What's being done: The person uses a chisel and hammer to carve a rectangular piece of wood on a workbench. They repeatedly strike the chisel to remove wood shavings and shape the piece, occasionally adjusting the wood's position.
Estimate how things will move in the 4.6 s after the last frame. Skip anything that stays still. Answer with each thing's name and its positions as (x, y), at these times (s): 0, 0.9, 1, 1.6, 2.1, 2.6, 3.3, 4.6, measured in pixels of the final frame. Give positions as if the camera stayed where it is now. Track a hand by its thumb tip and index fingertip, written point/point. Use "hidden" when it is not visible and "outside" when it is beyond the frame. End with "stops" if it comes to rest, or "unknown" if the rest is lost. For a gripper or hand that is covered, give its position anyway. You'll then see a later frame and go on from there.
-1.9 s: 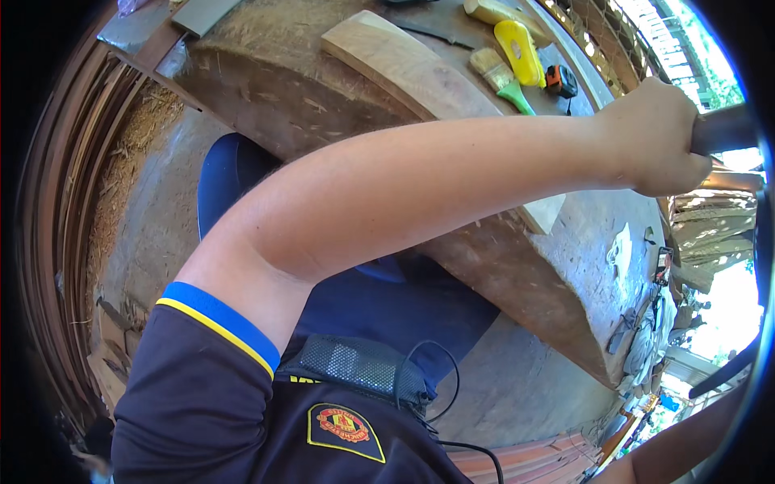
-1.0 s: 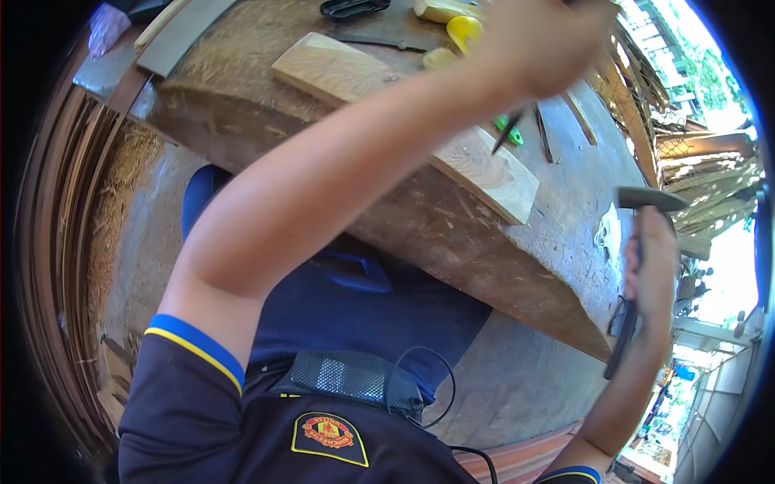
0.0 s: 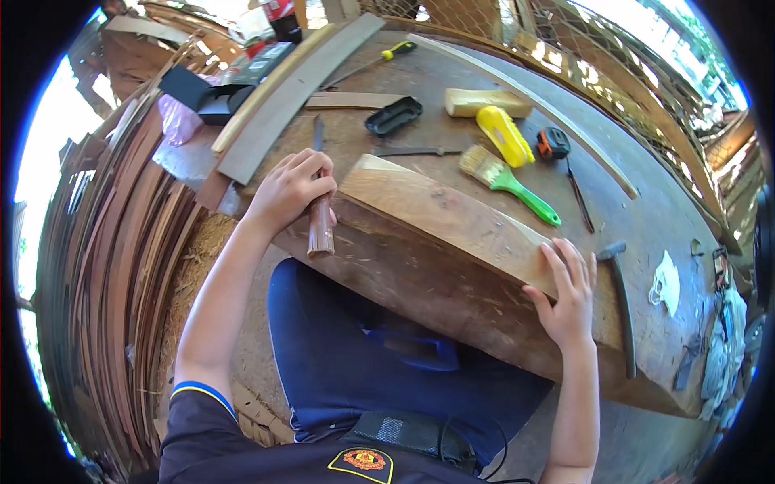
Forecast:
wooden-handled chisel: (320, 194) (312, 172) stops
flat all-metal chisel: (418, 151) (445, 155) (438, 153) (596, 305) (602, 292) (611, 304) (592, 299) (600, 296)
dark-handled hammer: (625, 302) (625, 302) (627, 304) (605, 405) (613, 399) (617, 408) (613, 386) (612, 394)
rectangular wood block: (454, 219) (478, 223) stops
left hand: (325, 198)/(322, 192) (427, 150)/(423, 150) (419, 147)/(417, 147) (610, 325)/(609, 312) (610, 300)/(609, 293) (623, 326)/(614, 306) (611, 323)/(597, 305) (617, 325)/(600, 306)
right hand: (528, 289)/(551, 247) (614, 286)/(624, 271) (618, 288)/(630, 272) (639, 357)/(637, 348) (652, 359)/(647, 346) (658, 369)/(659, 348) (642, 347)/(637, 333) (667, 341)/(642, 348)

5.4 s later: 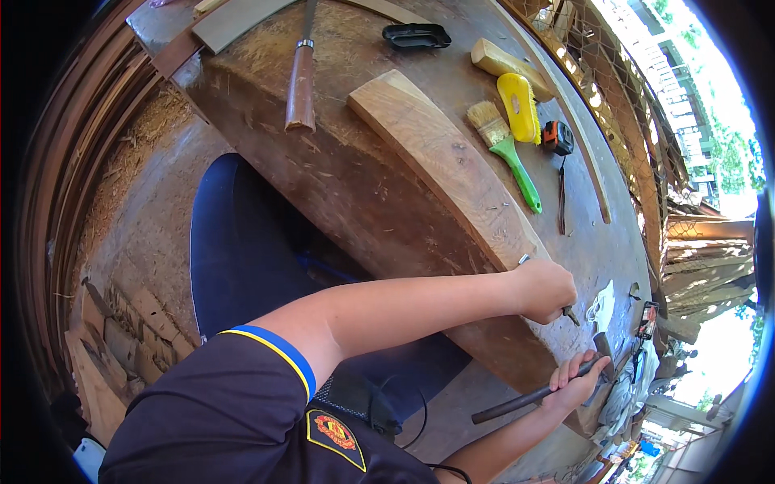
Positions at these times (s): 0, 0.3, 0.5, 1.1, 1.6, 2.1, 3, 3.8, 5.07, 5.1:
flat all-metal chisel: (551, 290) (550, 289) (548, 285) (546, 275) (556, 312) (553, 311) (555, 308) (550, 301) (547, 295) (547, 294)
left hand: (551, 308)/(550, 303) (550, 309)/(548, 303) (548, 304)/(547, 300) (548, 295)/(545, 290) (557, 327)/(554, 319) (556, 327)/(552, 319) (558, 325)/(554, 318) (547, 318)/(545, 314) (549, 313)/(545, 305) (548, 312)/(545, 304)
right hand: (608, 354)/(583, 352) (607, 354)/(583, 352) (604, 350)/(579, 348) (601, 345)/(575, 345) (592, 370)/(569, 366) (610, 374)/(586, 368) (611, 366)/(588, 364) (602, 360)/(577, 361) (603, 358)/(578, 356) (601, 356)/(575, 354)

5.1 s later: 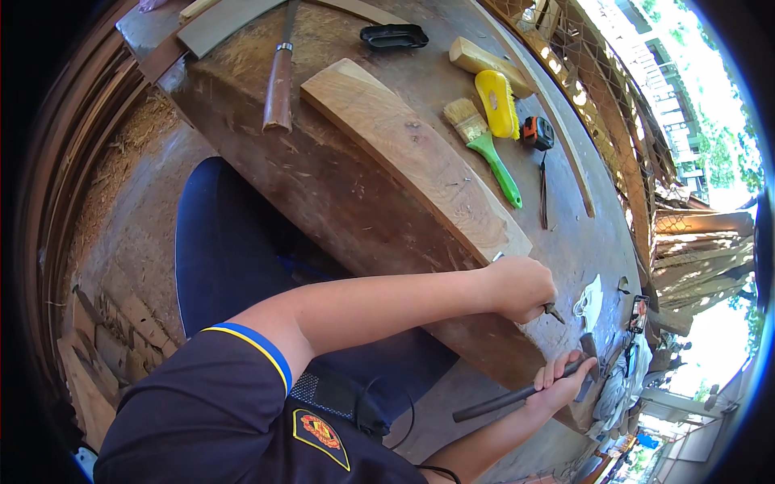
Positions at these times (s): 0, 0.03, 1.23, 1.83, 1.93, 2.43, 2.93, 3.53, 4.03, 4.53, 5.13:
flat all-metal chisel: (530, 289) (530, 289) (523, 276) (520, 268) (514, 263) (518, 262) (513, 254) (504, 251) (495, 244) (493, 243) (484, 230)
dark-handled hammer: (535, 388) (535, 387) (530, 379) (532, 374) (521, 368) (529, 375) (521, 367) (509, 365) (491, 359) (505, 359) (498, 356)
left hand: (533, 308)/(530, 300) (532, 306)/(529, 299) (525, 294)/(521, 286) (522, 287)/(518, 280) (520, 283)/(516, 277) (520, 279)/(516, 272) (516, 276)/(512, 268) (508, 275)/(505, 265) (501, 268)/(499, 258) (498, 264)/(494, 256) (489, 247)/(485, 238)
right hand: (593, 352)/(566, 350) (590, 349)/(563, 349) (591, 342)/(563, 341) (596, 340)/(569, 339) (587, 329)/(557, 331) (594, 330)/(565, 332) (584, 319)/(555, 323) (578, 324)/(543, 326) (572, 320)/(538, 321) (582, 322)/(551, 320) (580, 315)/(545, 311)

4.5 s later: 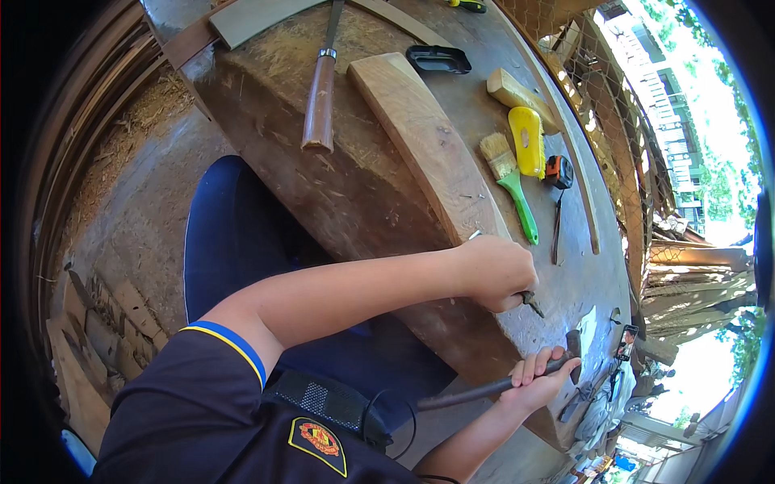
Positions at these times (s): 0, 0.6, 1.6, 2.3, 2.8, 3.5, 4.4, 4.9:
flat all-metal chisel: (509, 276) (503, 265) (512, 300) (527, 302) (527, 295) (532, 291) (524, 289) (529, 285)
dark-handled hammer: (506, 382) (502, 380) (479, 398) (495, 405) (498, 399) (507, 396) (499, 394) (499, 383)
left hand: (511, 296)/(508, 288) (507, 281)/(504, 272) (531, 338)/(514, 313) (532, 323)/(528, 313) (536, 309)/(531, 306) (534, 303)/(533, 304) (529, 303)/(526, 304) (530, 298)/(530, 298)
right hand: (579, 354)/(552, 350) (579, 349)/(549, 343) (548, 368)/(520, 366) (568, 384)/(540, 379) (577, 372)/(548, 365) (580, 370)/(553, 365) (572, 363)/(544, 359) (574, 355)/(546, 350)

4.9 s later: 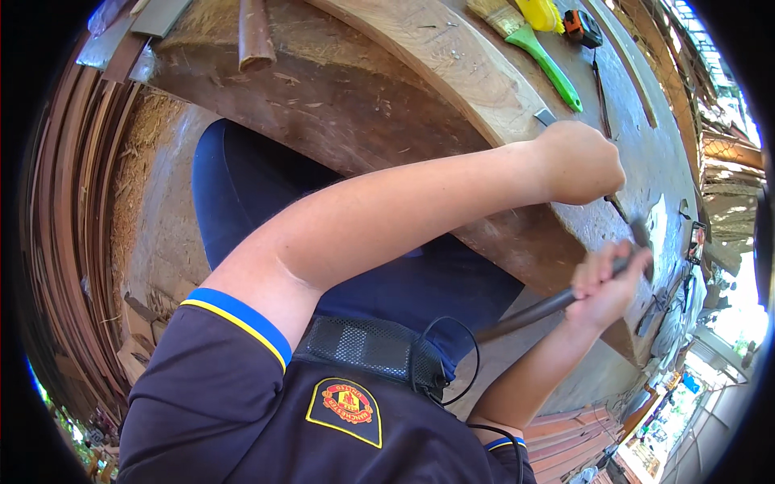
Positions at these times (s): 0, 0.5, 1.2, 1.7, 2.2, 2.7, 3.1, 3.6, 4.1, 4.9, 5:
flat all-metal chisel: (586, 167) (593, 167) (592, 172) (580, 150) (573, 152) (577, 165) (575, 159) (574, 151) (557, 168) (546, 147) (541, 135)
dark-handled hammer: (569, 296) (577, 304) (580, 303) (574, 290) (569, 284) (573, 289) (561, 294) (561, 281) (556, 294) (548, 281) (540, 274)
left hand: (590, 183)/(590, 184) (599, 184)/(593, 180) (597, 188)/(591, 185) (589, 168)/(585, 169) (580, 167)/(579, 167) (582, 186)/(579, 181) (586, 176)/(581, 173) (579, 163)/(575, 161) (563, 185)/(564, 178) (553, 166)/(553, 157) (552, 163)/(553, 153)
right hand: (651, 256)/(619, 250) (659, 275)/(629, 265) (660, 274)/(630, 263) (651, 247)/(619, 242) (652, 258)/(620, 247) (657, 274)/(623, 258) (650, 275)/(613, 261) (649, 270)/(610, 249) (637, 283)/(597, 263) (628, 270)/(588, 249) (625, 260)/(582, 242)

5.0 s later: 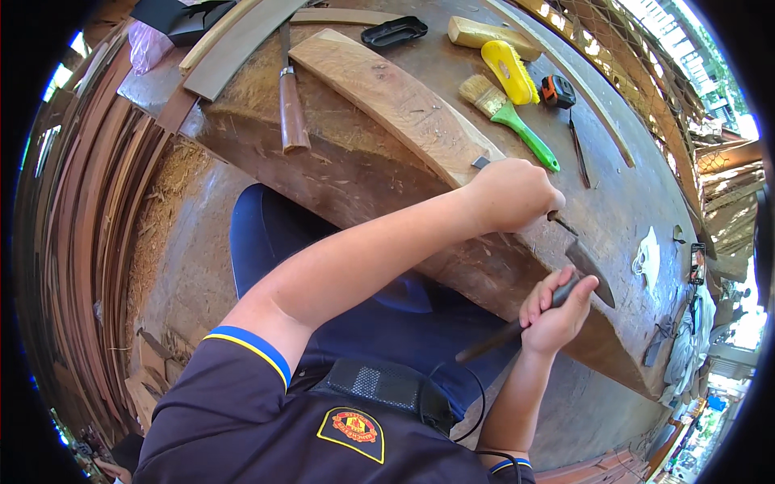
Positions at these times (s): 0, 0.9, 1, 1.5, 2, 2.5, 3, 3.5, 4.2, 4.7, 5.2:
flat all-metal chisel: (528, 198) (515, 182) (520, 187) (508, 172) (496, 167) (547, 192) (540, 191) (535, 190) (530, 180) (527, 169) (513, 152)
dark-handled hammer: (533, 316) (537, 304) (545, 304) (537, 300) (520, 288) (561, 315) (538, 301) (552, 300) (543, 293) (550, 283) (539, 276)
left hand: (539, 220)/(539, 212) (526, 200)/(524, 192) (528, 203)/(526, 195) (517, 187)/(517, 184) (507, 181)/(506, 178) (555, 211)/(558, 206) (548, 211)/(547, 205) (542, 208)/(544, 204) (538, 196)/(539, 193) (531, 185)/(531, 181) (523, 167)/(522, 164)
right hand: (607, 291)/(568, 284) (615, 281)/(569, 275) (625, 293)/(581, 279) (613, 267)/(570, 258) (590, 239)/(544, 248) (635, 290)/(597, 283) (619, 277)/(578, 270) (624, 272)/(587, 265) (624, 258)/(581, 257) (623, 252)/(584, 245) (614, 233)/(573, 232)

